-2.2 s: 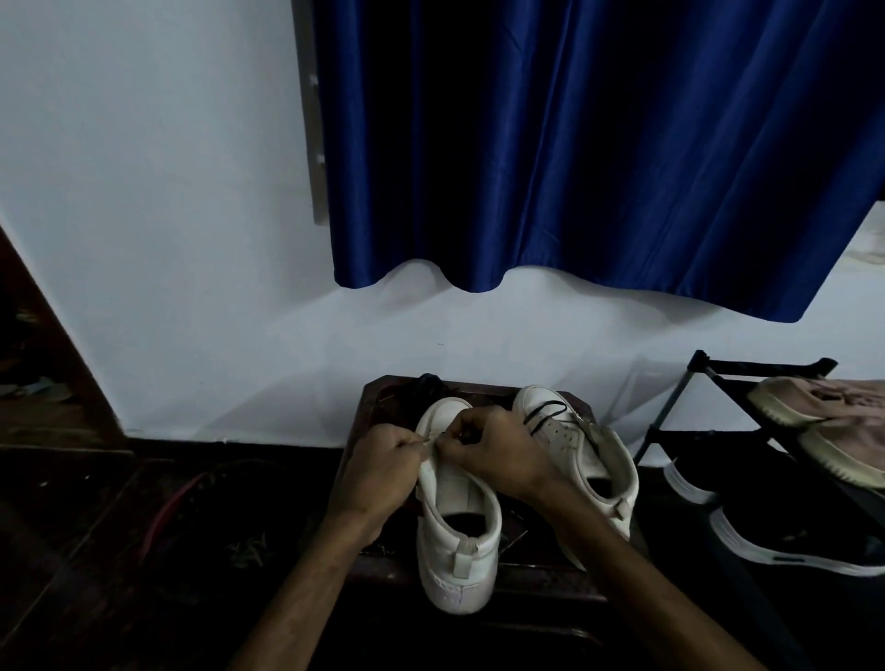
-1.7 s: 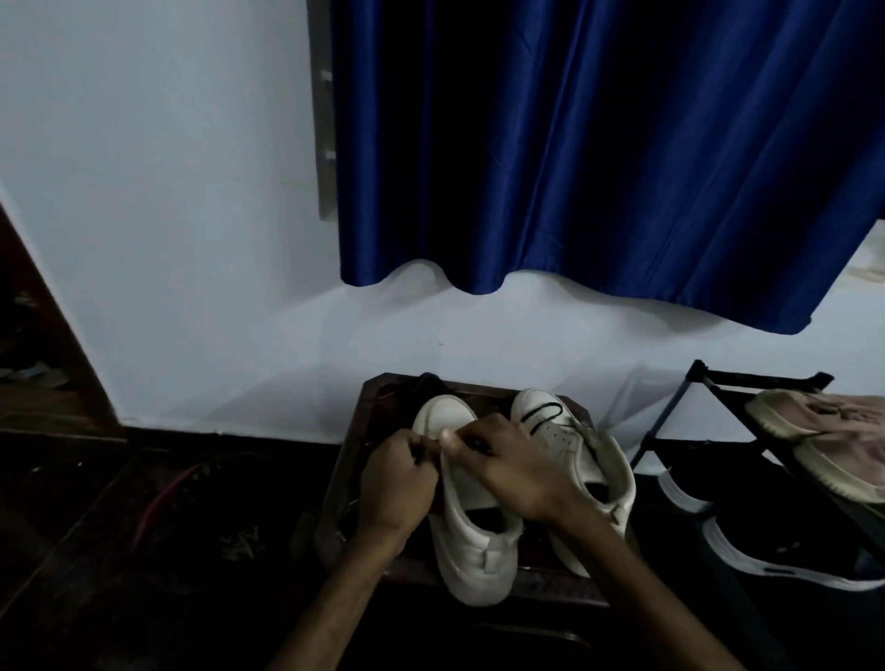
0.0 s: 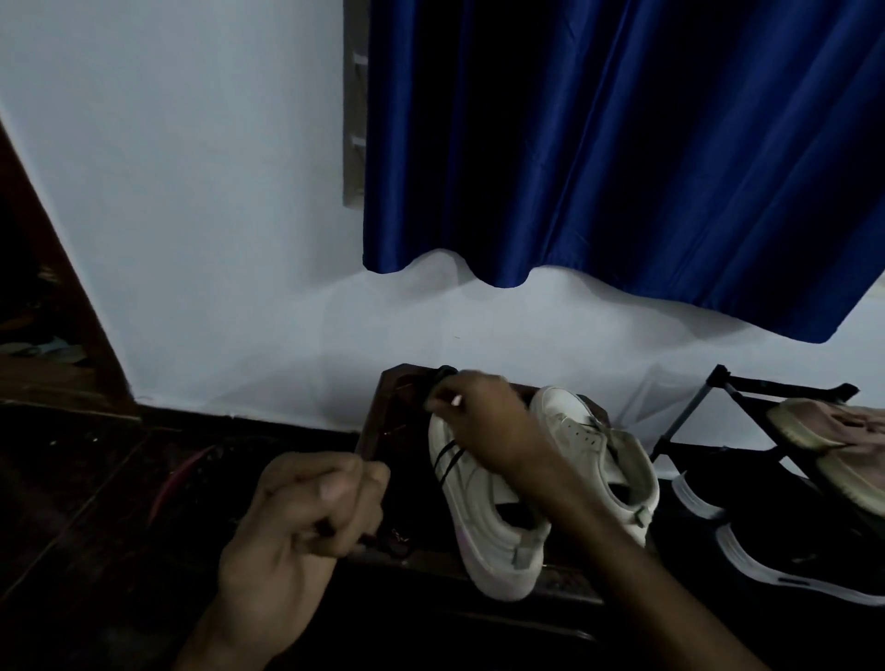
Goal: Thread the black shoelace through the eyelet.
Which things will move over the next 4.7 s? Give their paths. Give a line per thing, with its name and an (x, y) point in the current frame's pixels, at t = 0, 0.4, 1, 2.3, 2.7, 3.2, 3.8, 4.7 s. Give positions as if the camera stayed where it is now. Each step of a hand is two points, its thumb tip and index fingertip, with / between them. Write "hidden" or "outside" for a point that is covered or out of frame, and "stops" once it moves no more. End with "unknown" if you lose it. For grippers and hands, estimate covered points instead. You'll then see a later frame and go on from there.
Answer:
white sneaker: (484, 505) (484, 505) (484, 505) (484, 505) (484, 505) (505, 500) (508, 495) (488, 499)
black shoelace: hidden (465, 439) (468, 440) (466, 434) (472, 430) (497, 429) (491, 429) (501, 442)
right hand: (430, 402)/(431, 405) (394, 439)/(394, 427) (404, 454)/(401, 436) (473, 284)/(473, 281) (468, 374)/(480, 371) (500, 451)/(503, 440) (535, 437)/(526, 456) (528, 478)/(521, 492)

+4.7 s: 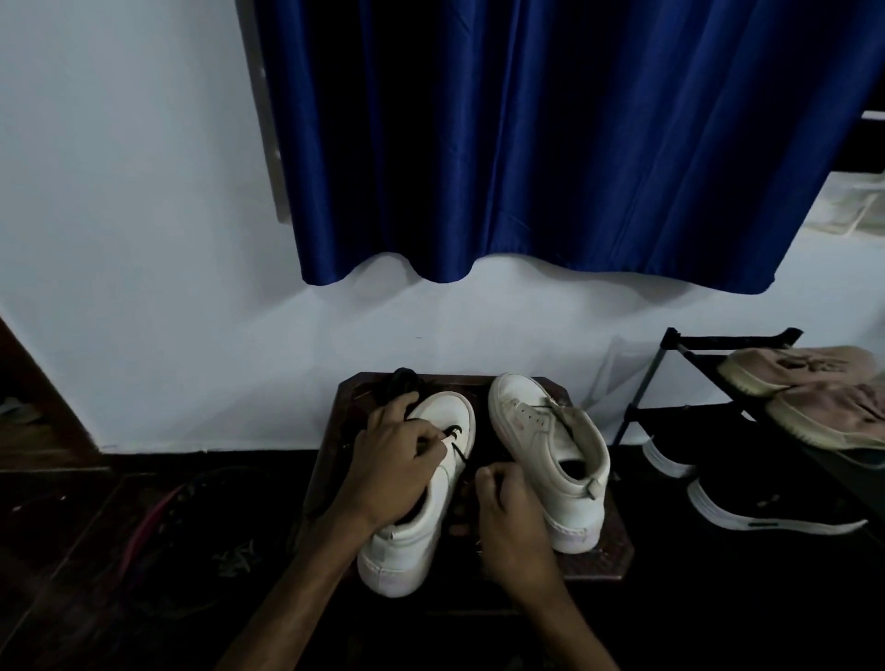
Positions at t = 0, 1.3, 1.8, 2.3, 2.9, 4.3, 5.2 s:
black shoelace: (452, 437) (439, 433) (438, 432) (438, 433) (438, 433) (458, 372) (443, 428)
left hand: (450, 440)/(448, 443) (456, 459)/(429, 406) (456, 458)/(425, 406) (456, 459)/(421, 406) (395, 430)/(408, 441) (458, 361)/(479, 383) (442, 388)/(433, 394)
right hand: (482, 468)/(477, 484) (467, 454)/(476, 450) (467, 445)/(480, 445) (477, 469)/(484, 463) (455, 453)/(465, 456) (470, 322)/(474, 284) (435, 409)/(433, 403)

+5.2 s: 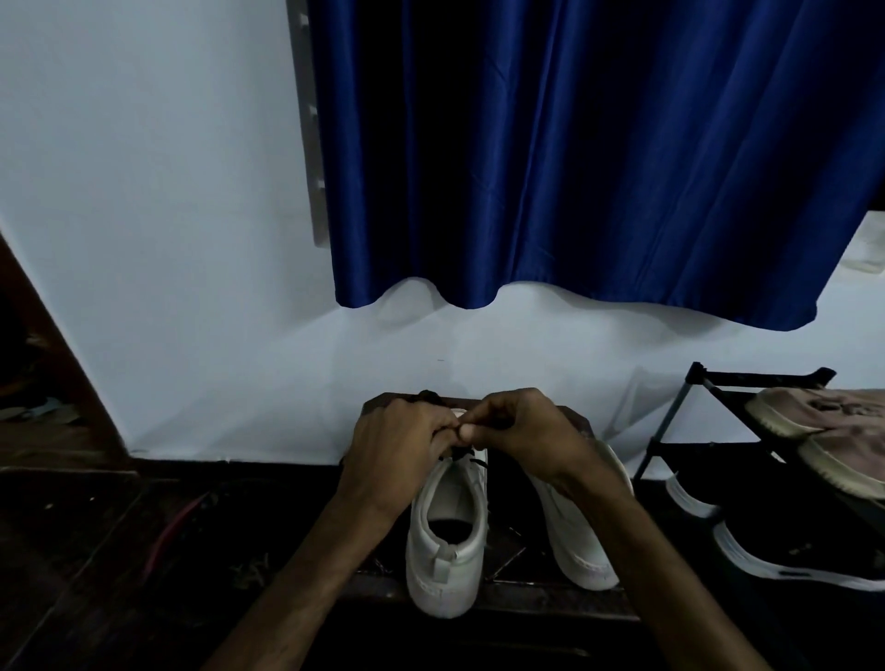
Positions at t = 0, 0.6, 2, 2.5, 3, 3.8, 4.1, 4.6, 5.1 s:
black shoelace: (469, 454) (461, 450) (453, 450) (440, 457) (452, 451) (438, 449) (445, 454) (453, 452) (411, 469)
left hand: (470, 415)/(460, 420) (470, 446)/(445, 442) (422, 452)/(431, 468) (430, 472)/(436, 472) (435, 491)/(434, 497) (389, 510)/(370, 562) (402, 532)/(383, 565) (421, 578)/(426, 567) (408, 531)/(406, 514)
right hand: (461, 435)/(459, 429) (464, 415)/(465, 426) (434, 454)/(437, 458) (436, 489)/(450, 464) (455, 486)/(489, 445) (465, 486)/(494, 452) (458, 468)/(479, 442) (364, 504)/(357, 491) (353, 394)/(357, 394)

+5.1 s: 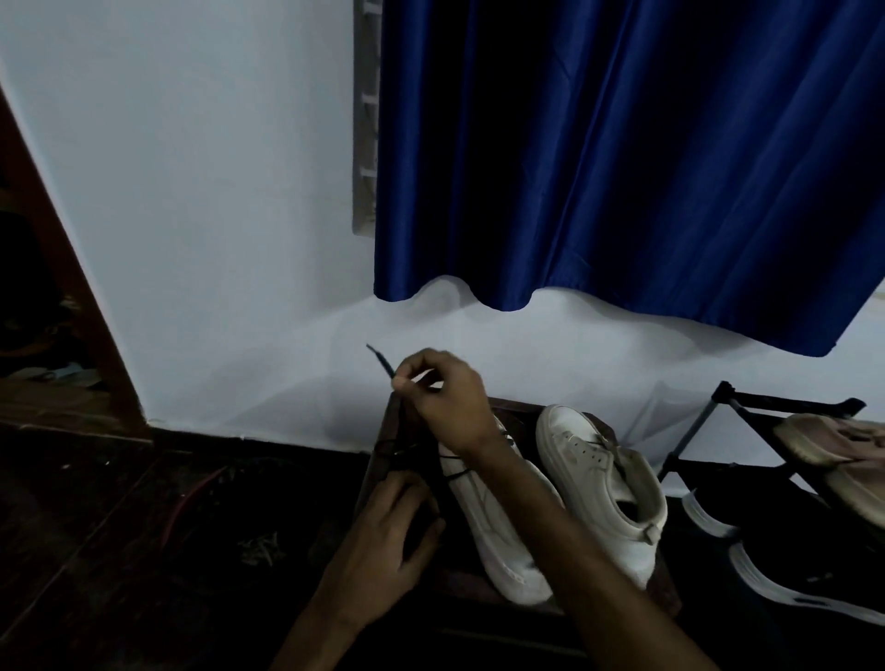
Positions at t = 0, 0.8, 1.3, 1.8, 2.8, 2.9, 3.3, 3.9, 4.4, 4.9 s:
white sneaker: (495, 512) (520, 510) (529, 509) (529, 510) (504, 509) (487, 513) (494, 511) (502, 506) (492, 505) (493, 504)
black shoelace: (449, 461) (502, 442) (512, 439) (508, 444) (503, 441) (494, 443) (508, 446) (503, 455) (496, 453) (495, 452)
left hand: (442, 522)/(439, 505) (496, 406)/(505, 411) (520, 438)/(511, 452) (527, 436)/(512, 440) (527, 446)/(516, 449) (514, 453)/(508, 452) (507, 452)/(511, 468) (493, 454)/(498, 457) (479, 453)/(486, 461) (481, 450)/(486, 458)
right hand: (397, 382)/(400, 382) (530, 469)/(525, 458) (557, 456)/(549, 463) (554, 456)/(545, 460) (534, 454)/(524, 481) (525, 467)/(518, 482) (515, 460)/(520, 470) (518, 486)/(521, 500) (525, 549)/(524, 544) (530, 535)/(527, 532)

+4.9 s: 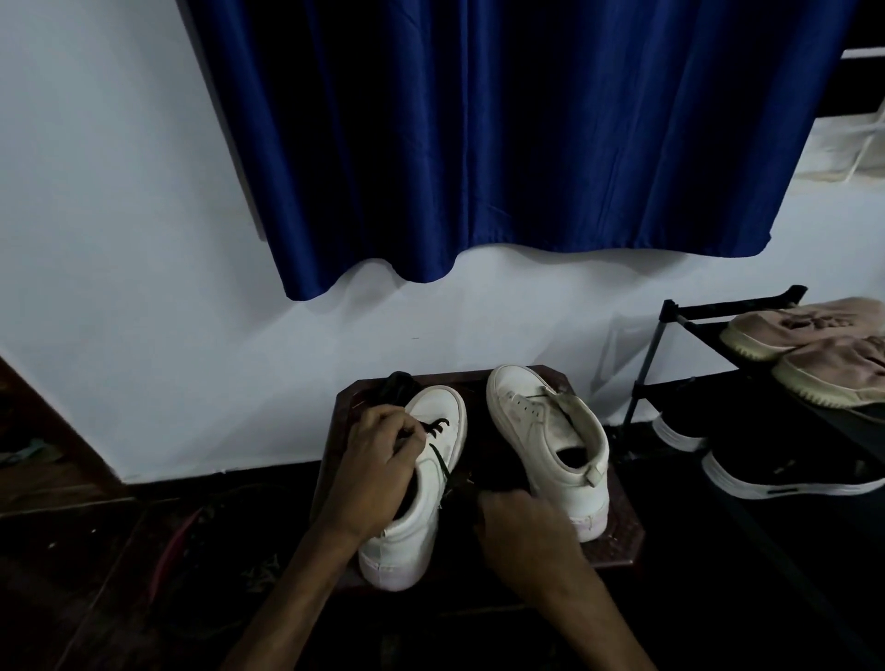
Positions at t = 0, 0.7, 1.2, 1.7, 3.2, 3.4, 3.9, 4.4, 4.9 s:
black shoelace: (433, 432) (427, 429) (426, 430) (431, 430) (451, 360) (454, 368) (424, 401) (423, 420) (420, 421)
left hand: (417, 434)/(423, 441) (398, 425)/(404, 411) (394, 425)/(400, 417) (401, 453)/(408, 452) (428, 361)/(453, 378) (414, 355)/(442, 371) (405, 387)/(415, 388) (428, 401)/(405, 378) (410, 424)/(403, 452)
right hand: (480, 506)/(481, 502) (452, 438)/(468, 433) (447, 448)/(462, 444) (438, 432)/(463, 425) (440, 302)/(441, 264) (443, 317)/(443, 282) (459, 357)/(453, 335) (420, 404)/(420, 402) (424, 407)/(433, 414)

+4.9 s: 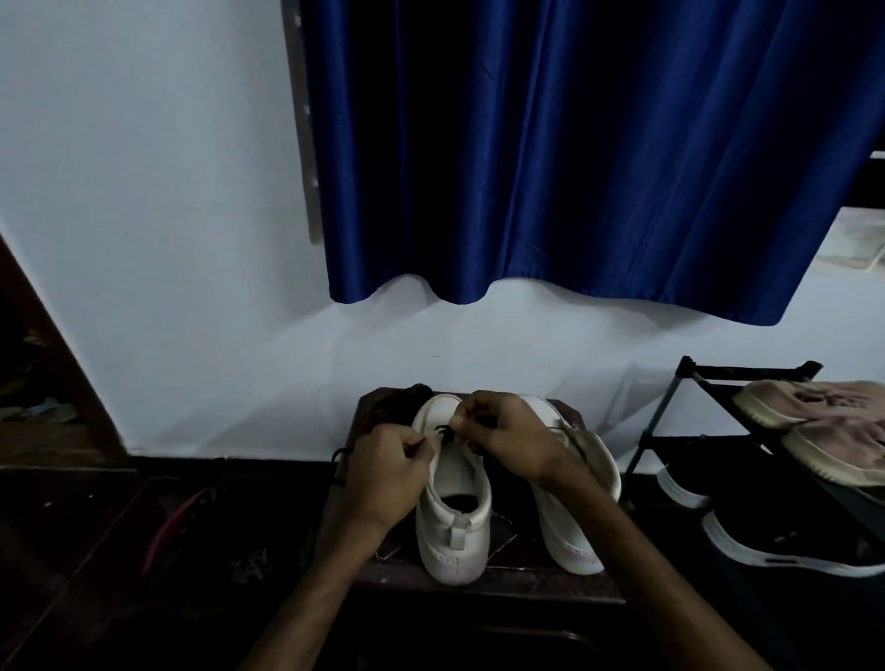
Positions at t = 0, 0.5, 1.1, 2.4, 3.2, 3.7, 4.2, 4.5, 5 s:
black shoelace: (447, 433) (442, 434) (445, 438) (442, 441) (393, 453) (408, 460) (452, 439) (456, 436) (446, 443)
left hand: (437, 435)/(426, 460) (424, 442)/(436, 454) (441, 457)/(449, 452) (425, 444)/(433, 443) (266, 456)/(248, 514) (321, 498)/(313, 542) (373, 514)/(357, 546) (394, 509)/(374, 540) (373, 417)/(383, 390)
right hand: (452, 420)/(458, 429) (431, 438)/(439, 444) (454, 444)/(459, 447) (452, 457)/(461, 441) (463, 466)/(478, 429) (432, 411)/(417, 411) (390, 463)/(390, 461) (394, 456)/(391, 447) (426, 398)/(414, 399)

